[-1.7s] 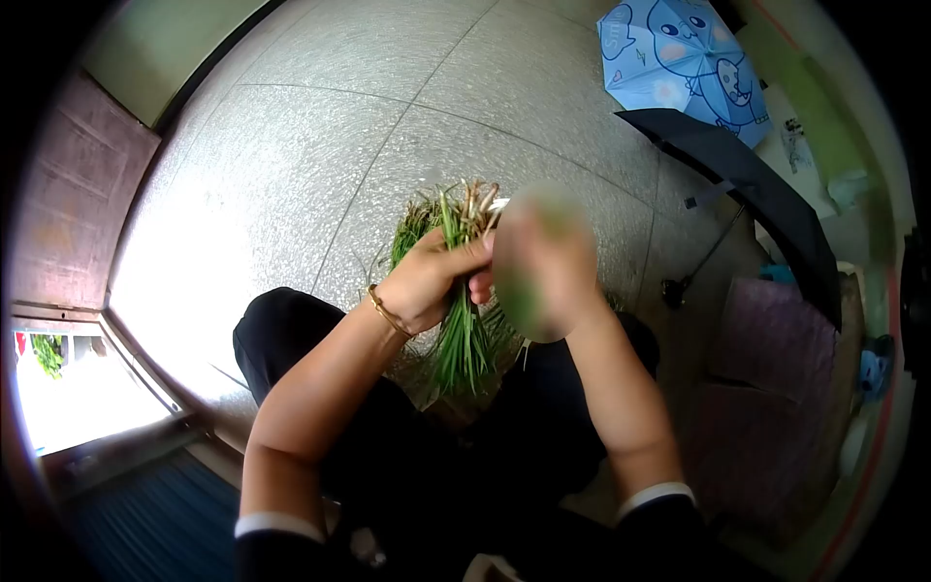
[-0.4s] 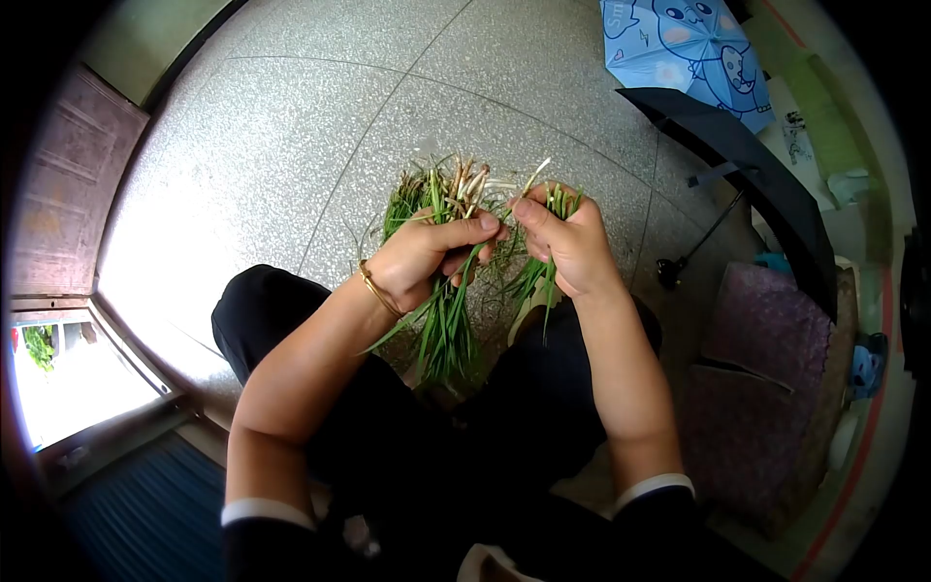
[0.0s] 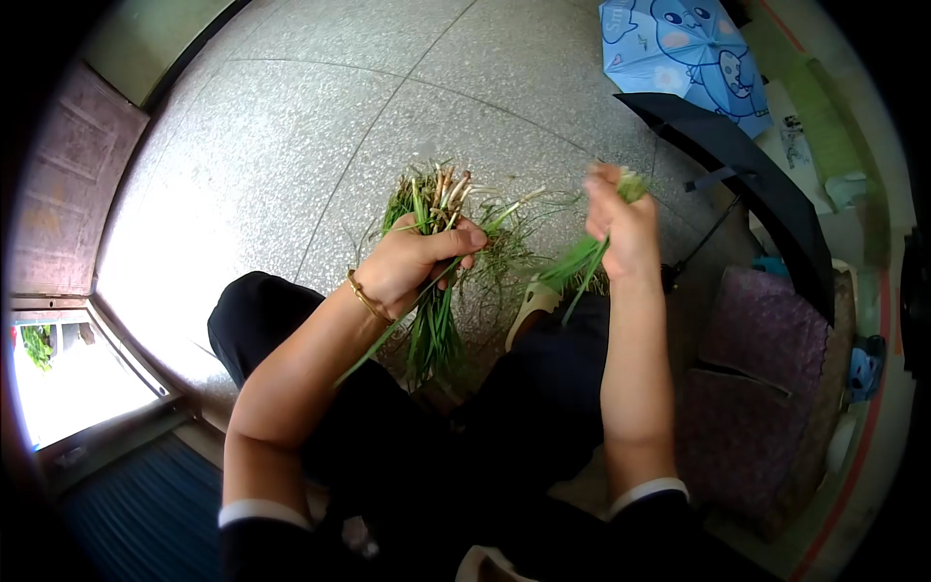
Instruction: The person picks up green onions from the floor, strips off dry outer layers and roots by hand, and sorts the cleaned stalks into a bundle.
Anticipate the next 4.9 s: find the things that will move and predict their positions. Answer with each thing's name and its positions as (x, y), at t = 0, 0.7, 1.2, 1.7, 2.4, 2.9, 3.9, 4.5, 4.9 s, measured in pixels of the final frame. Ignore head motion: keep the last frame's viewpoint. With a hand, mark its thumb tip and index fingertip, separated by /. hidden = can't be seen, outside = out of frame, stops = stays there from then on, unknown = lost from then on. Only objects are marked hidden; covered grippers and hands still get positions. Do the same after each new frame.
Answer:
bunch of untrimmed green onions: (438, 262) (432, 238) (441, 229) (451, 229) (448, 244) (453, 231) (448, 234) (456, 247) (442, 248)
bundle of cleaned green onions: (599, 240) (583, 246) (582, 241) (572, 242) (565, 237) (567, 242) (572, 230) (534, 234) (572, 223)
left hand: (478, 237)/(474, 246) (478, 238)/(472, 237) (484, 225)/(478, 225) (497, 223)/(492, 227) (485, 214)/(476, 227) (495, 228)/(489, 230) (489, 213)/(477, 221) (501, 250)/(502, 199) (450, 179)/(462, 200)
right hand: (588, 181)/(585, 178) (562, 195)/(570, 208) (543, 202)/(549, 207) (542, 198)/(548, 214) (520, 218)/(524, 202) (532, 211)/(541, 221) (544, 194)/(533, 190) (506, 187)/(503, 189) (597, 150)/(584, 158)

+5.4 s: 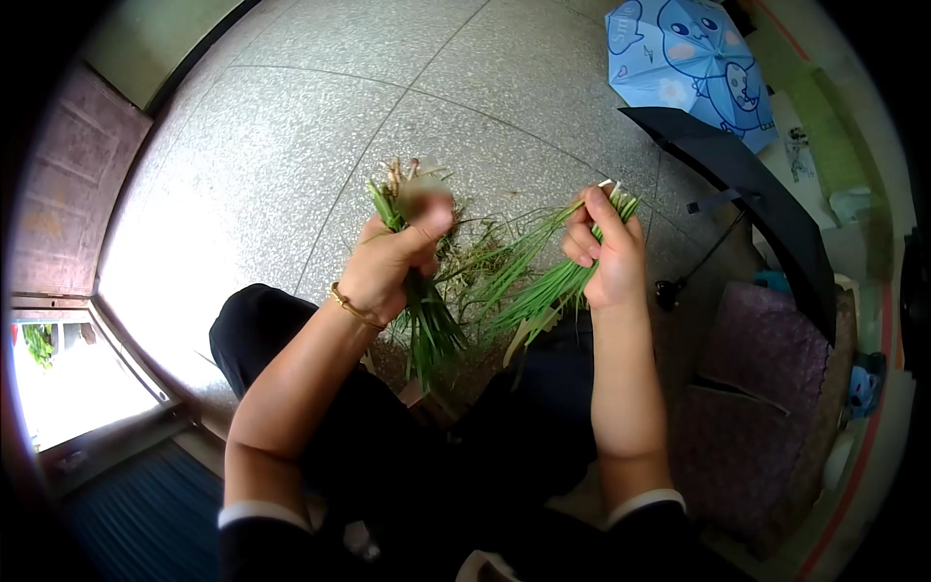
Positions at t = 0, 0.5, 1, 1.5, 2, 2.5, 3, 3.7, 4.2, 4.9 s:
bunch of untrimmed green onions: (416, 269) (446, 285) (437, 277) (438, 282) (427, 280) (435, 283) (446, 289) (442, 281) (441, 285) (433, 273)
bundle of cleaned green onions: (576, 266) (559, 268) (573, 265) (563, 277) (611, 256) (562, 274) (520, 280) (563, 260) (561, 261) (563, 277)
left hand: (443, 219)/(440, 200) (496, 268)/(494, 267) (486, 269)/(480, 259) (477, 275)/(481, 271) (470, 275)/(462, 263) (484, 272)/(480, 265) (491, 283)/(494, 265) (474, 250)/(489, 252) (486, 259)/(489, 269) (477, 251)/(479, 268)
right hand: (596, 192)/(591, 203) (557, 201)/(549, 213) (572, 201)/(575, 212) (529, 244)/(525, 229) (631, 185)/(625, 192) (552, 221)/(530, 220) (477, 239)/(476, 235) (539, 208)/(548, 218) (542, 207)/(549, 218) (555, 215)/(553, 221)

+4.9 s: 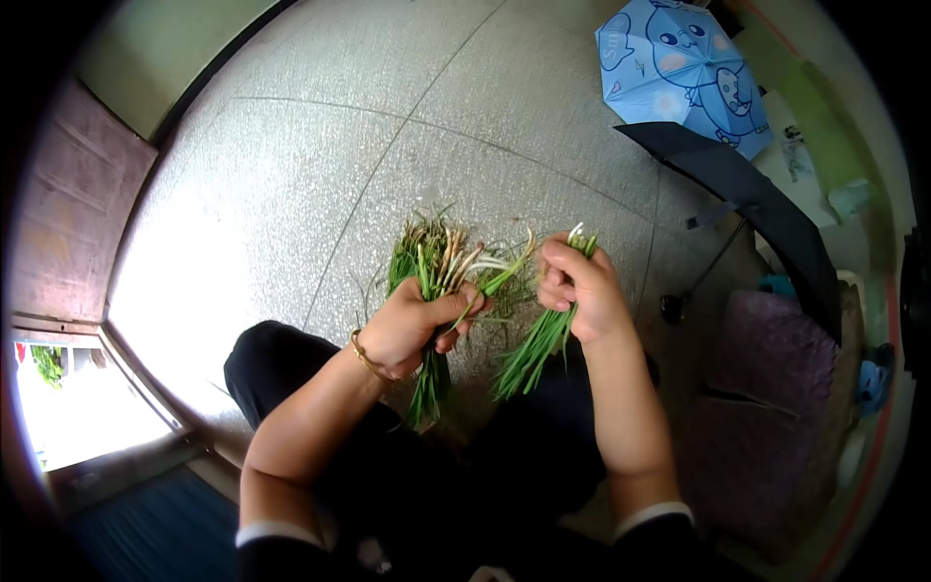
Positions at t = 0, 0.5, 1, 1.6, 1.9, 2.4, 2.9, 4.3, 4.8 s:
bunch of untrimmed green onions: (435, 313) (430, 298) (440, 296) (431, 289) (431, 291) (433, 303) (424, 308) (425, 303) (430, 302)
bundle of cleaned green onions: (559, 310) (591, 293) (570, 305) (585, 289) (578, 294) (571, 276) (582, 285) (582, 293) (542, 304)
left hand: (476, 291)/(478, 306) (471, 297)/(469, 301) (470, 304)/(467, 299) (463, 301)/(459, 301) (466, 300)/(461, 298) (479, 298)/(473, 300) (474, 292)/(474, 298) (471, 284)/(467, 288) (479, 292)/(474, 294)
right hand: (548, 251)/(547, 257) (550, 258)/(558, 263) (529, 276)/(529, 280) (552, 251)/(558, 253) (548, 251)/(543, 244) (598, 216)/(572, 218) (569, 234)/(566, 224) (566, 237)/(560, 221) (510, 268)/(510, 274)

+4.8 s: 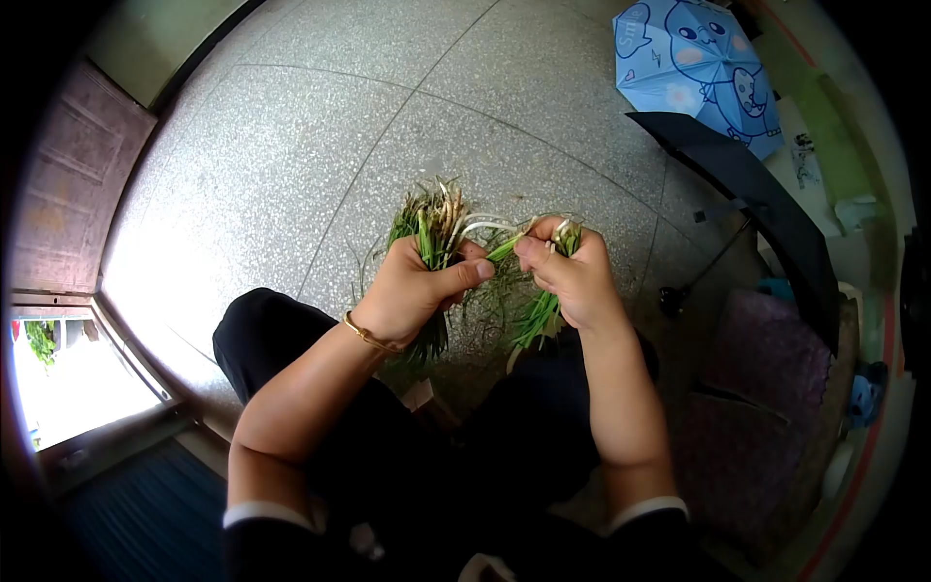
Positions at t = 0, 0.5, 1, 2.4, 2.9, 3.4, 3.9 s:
bundle of cleaned green onions: (553, 284) (600, 266) (558, 284) (554, 285) (559, 297) (567, 288) (550, 292)
right hand: (521, 243)/(521, 249) (598, 206)/(608, 224) (530, 240)/(526, 246) (524, 240)/(522, 241) (525, 264)/(526, 265) (535, 248)/(539, 249) (523, 254)/(521, 255)

